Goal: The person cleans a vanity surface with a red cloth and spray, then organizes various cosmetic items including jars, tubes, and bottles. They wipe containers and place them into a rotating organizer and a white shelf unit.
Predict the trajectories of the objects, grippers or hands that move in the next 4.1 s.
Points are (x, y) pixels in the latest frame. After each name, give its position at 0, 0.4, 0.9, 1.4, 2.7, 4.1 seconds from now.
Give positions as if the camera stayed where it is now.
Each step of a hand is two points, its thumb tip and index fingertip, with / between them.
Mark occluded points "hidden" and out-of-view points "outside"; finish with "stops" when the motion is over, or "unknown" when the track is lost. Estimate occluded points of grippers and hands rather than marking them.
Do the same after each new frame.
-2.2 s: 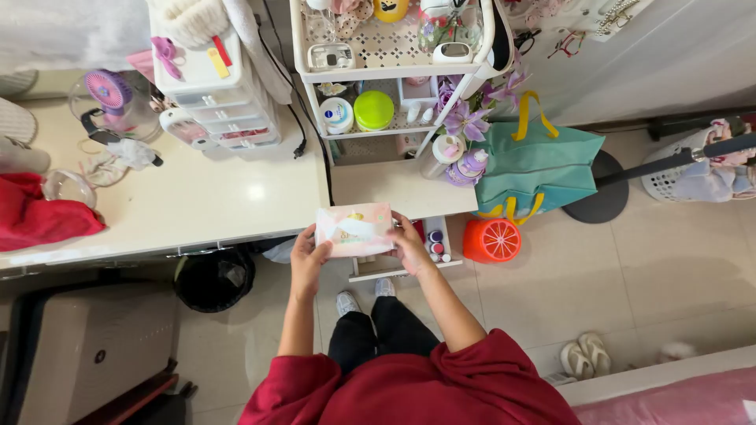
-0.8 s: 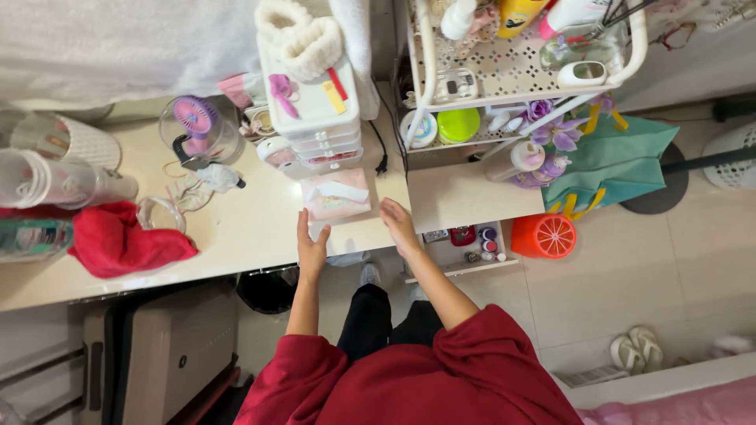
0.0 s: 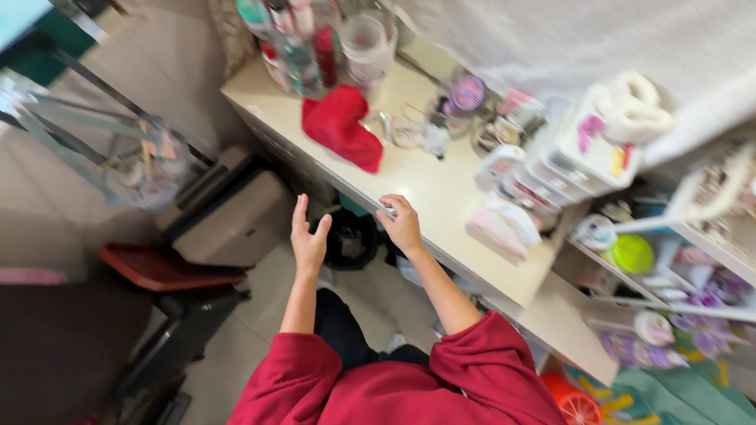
red cloth: (341, 125) (354, 135) (310, 184) (279, 277) outside outside
left hand: (328, 217)/(304, 194) (274, 180)/(257, 158) (278, 195)/(240, 152) (223, 300)/(231, 283) outside outside
right hand: (379, 213)/(382, 202) (347, 149)/(354, 142) (313, 170)/(315, 155) (334, 259)/(283, 264) outside outside

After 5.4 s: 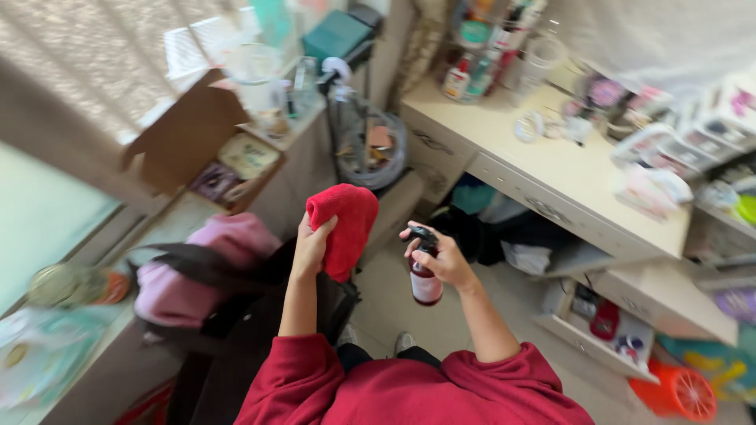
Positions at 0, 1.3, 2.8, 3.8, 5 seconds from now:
red cloth: (343, 224) (253, 224) (421, 279) (689, 381) (668, 322)
pink spray bottle with black trigger: (424, 272) (353, 248) (208, 235) hidden hidden
left hand: (334, 216)/(331, 199) (222, 231)/(216, 210) (405, 266)/(409, 243) (627, 311)/(624, 293) (599, 289)/(597, 275)
right hand: (417, 254)/(411, 224) (328, 232)/(320, 217) (489, 262)/(461, 219) (685, 375)/(696, 377) (637, 314)/(658, 303)

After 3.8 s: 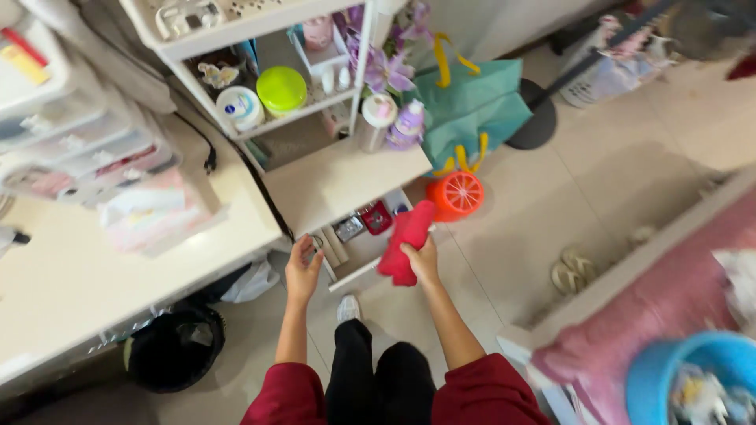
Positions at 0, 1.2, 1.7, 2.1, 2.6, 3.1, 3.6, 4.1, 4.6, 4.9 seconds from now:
red cloth: (408, 241) (374, 174) (343, 185) (318, 199) (405, 177) (316, 193) (367, 176) (338, 186) (329, 192) (389, 184)
left hand: (321, 252)/(306, 235) (311, 220)/(297, 211) (312, 222)/(294, 216) (310, 221)/(297, 215) (329, 219)/(320, 214) (312, 221)/(301, 214) (321, 205)/(311, 199) (310, 214)/(298, 208) (305, 217)/(295, 211) (338, 204)/(329, 199)
right hand: (400, 243)/(409, 227) (355, 194)/(355, 166) (321, 195)/(317, 174) (308, 224)/(294, 209) (392, 189)/(387, 171) (306, 213)/(291, 200) (354, 182)/(349, 165) (320, 189)/(319, 170) (318, 206)/(305, 188) (377, 193)/(372, 171)

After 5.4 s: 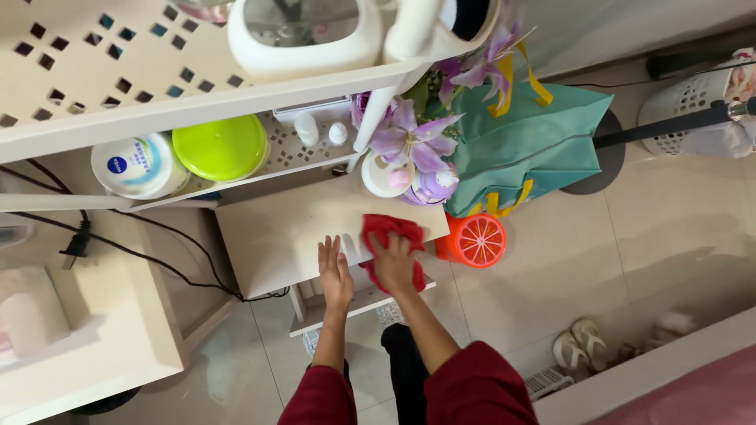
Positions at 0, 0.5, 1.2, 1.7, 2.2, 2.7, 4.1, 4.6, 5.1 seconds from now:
red cloth: (392, 249) (343, 259) (288, 267) (314, 288) outside outside outside stops
left hand: (341, 253)/(337, 237) (268, 287)/(253, 273) (236, 314)/(226, 297) (232, 336)/(208, 324) outside outside unknown
right hand: (382, 258)/(378, 236) (322, 268)/(324, 243) (273, 282)/(255, 270) (295, 305)/(283, 281) outside/(185, 424) outside outside unknown

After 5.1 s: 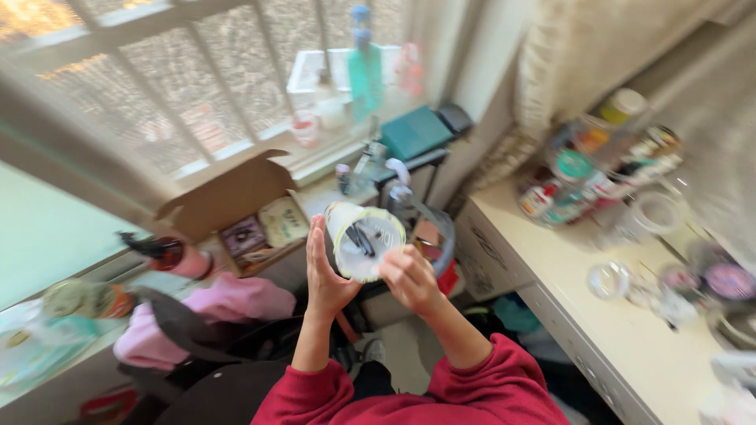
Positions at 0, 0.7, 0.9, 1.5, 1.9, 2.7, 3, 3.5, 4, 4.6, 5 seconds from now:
clear plastic cup with patterned rim: (361, 240) (592, 303) (617, 317) (628, 269) (614, 242) outside outside outside outside outside outside
bunch of black makeup pencils: (360, 238) (520, 274) (551, 280) (649, 302) (659, 288) outside outside outside outside hidden hidden
small black cosmetic tube: hidden hidden hidden (589, 263) (579, 246) outside outside outside outside outside outside
left hand: (365, 262)/(318, 228) (560, 318)/(580, 299) (576, 329)/(608, 315) (579, 289)/(610, 250) (574, 270)/(591, 226) outside outside outside outside outside outside
right hand: (381, 264)/(383, 263) (553, 328)/(553, 319) (554, 336)/(551, 332) (671, 329)/(668, 317) (670, 316)/(673, 307) outside outside outside outside outside outside

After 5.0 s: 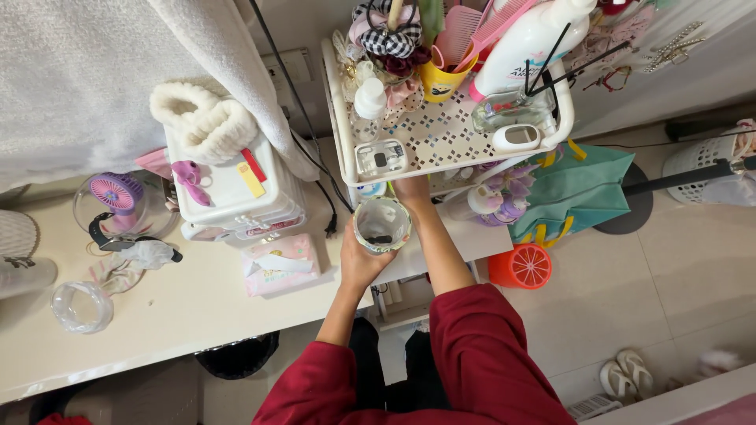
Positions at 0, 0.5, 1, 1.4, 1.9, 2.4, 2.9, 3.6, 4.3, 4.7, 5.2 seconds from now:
clear plastic cup with patterned rim: (382, 227) (381, 227) (385, 228) (396, 221) (383, 216) (383, 219) (397, 259) (404, 269) (372, 198) (373, 204) (381, 218)
small black cosmetic tube: (380, 240) (378, 239) (383, 240) (395, 234) (385, 229) (382, 230) (386, 257) (397, 209) (407, 162) hidden hidden
left hand: (402, 244)/(362, 210) (398, 245)/(362, 210) (403, 247)/(365, 210) (417, 232)/(375, 203) (406, 224)/(363, 204) (405, 232)/(365, 206) (412, 270)/(381, 243) (417, 283)/(401, 251) (397, 215)/(349, 193) (394, 218)/(353, 193) (404, 232)/(359, 195)
right hand: (389, 164)/(392, 152) (381, 162)/(386, 152) (399, 167)/(400, 154) (400, 165)/(403, 154) (382, 141)/(381, 128) (372, 137)/(370, 128) (437, 232)/(436, 225) (390, 275)/(383, 265) (398, 159)/(400, 150) (388, 144)/(387, 130) (398, 165)/(397, 154)

